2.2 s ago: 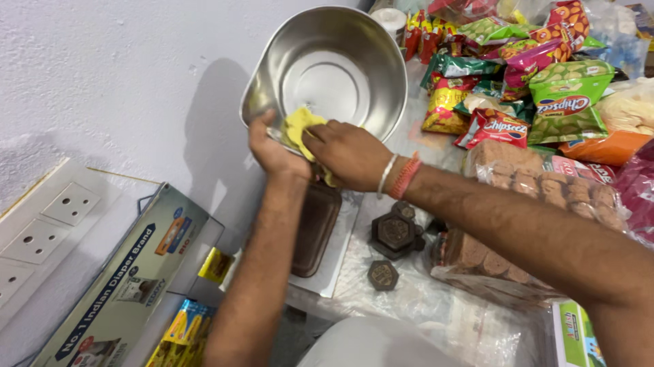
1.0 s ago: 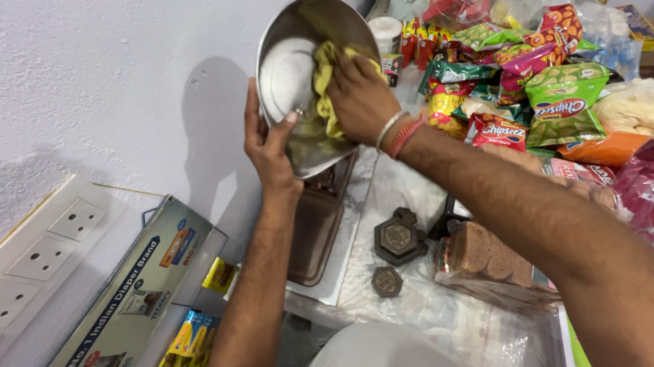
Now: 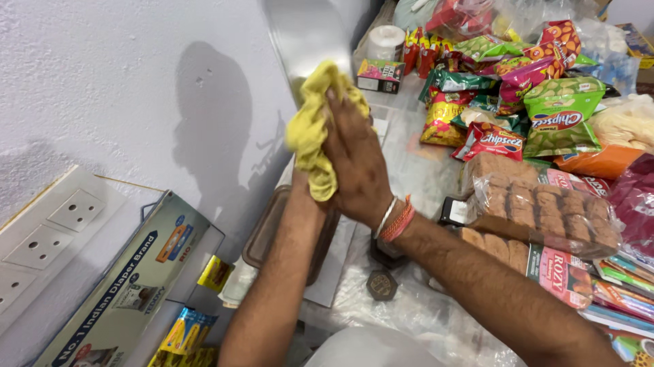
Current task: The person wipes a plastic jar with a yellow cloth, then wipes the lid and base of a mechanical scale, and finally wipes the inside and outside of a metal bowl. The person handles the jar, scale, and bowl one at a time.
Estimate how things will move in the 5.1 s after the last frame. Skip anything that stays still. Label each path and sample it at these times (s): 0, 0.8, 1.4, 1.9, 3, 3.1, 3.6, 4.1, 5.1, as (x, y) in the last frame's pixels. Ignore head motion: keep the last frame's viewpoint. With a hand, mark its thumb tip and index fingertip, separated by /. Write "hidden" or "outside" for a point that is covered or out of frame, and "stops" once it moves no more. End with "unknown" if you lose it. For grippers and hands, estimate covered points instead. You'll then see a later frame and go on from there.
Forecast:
stainless steel scale bowl: (315, 61) (329, 65) (342, 90) (330, 74) (308, 66) (315, 73) (291, 85) (311, 115) (319, 98)
yellow cloth: (319, 124) (308, 97) (356, 14) (376, 9) (332, 8) (331, 20) (323, 56) (308, 84) (309, 65)
left hand: (321, 125)/(334, 102) (315, 123)/(333, 118) (317, 139)/(326, 142) (315, 98)/(265, 67) (330, 102)/(322, 83) (324, 95)/(318, 85) (321, 109)/(302, 45) (294, 113)/(292, 88) (291, 95)/(289, 76)
right hand: (309, 159)/(323, 103) (303, 140)/(305, 83) (342, 25)/(342, 3) (380, 16)/(380, 6) (333, 16)/outside (334, 36)/outside (320, 79)/(328, 29) (319, 154)/(298, 77) (307, 111)/(314, 65)

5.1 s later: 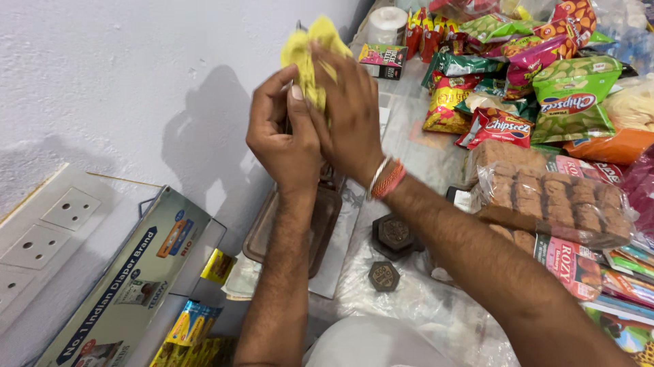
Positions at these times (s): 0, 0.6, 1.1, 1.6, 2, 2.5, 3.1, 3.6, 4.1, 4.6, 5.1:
stainless steel scale bowl: (322, 92) (315, 91) (313, 97) (314, 112) (311, 109) (295, 94) (307, 93) (316, 92) (307, 91) (299, 95) (308, 115)
yellow cloth: (311, 57) (305, 74) (300, 65) (291, 65) (301, 85) (297, 65) (288, 42) (297, 51) (303, 69) (299, 80) (299, 68)
left hand: (293, 89)/(291, 69) (278, 86)/(258, 60) (284, 89)/(268, 67) (283, 90)/(273, 70) (268, 87)/(278, 77) (297, 73)/(311, 62) (281, 60)/(301, 53) (283, 73)/(297, 96) (266, 64)/(295, 100) (254, 71)/(288, 101) (275, 81)/(283, 125)
right hand: (310, 105)/(316, 57) (296, 118)/(290, 69) (303, 102)/(302, 52) (294, 69)/(296, 53) (299, 116)/(299, 72) (298, 100)/(296, 66) (288, 70)/(297, 28) (299, 71)/(305, 34) (294, 113)/(292, 60) (285, 128)/(278, 78) (307, 66)/(298, 34)

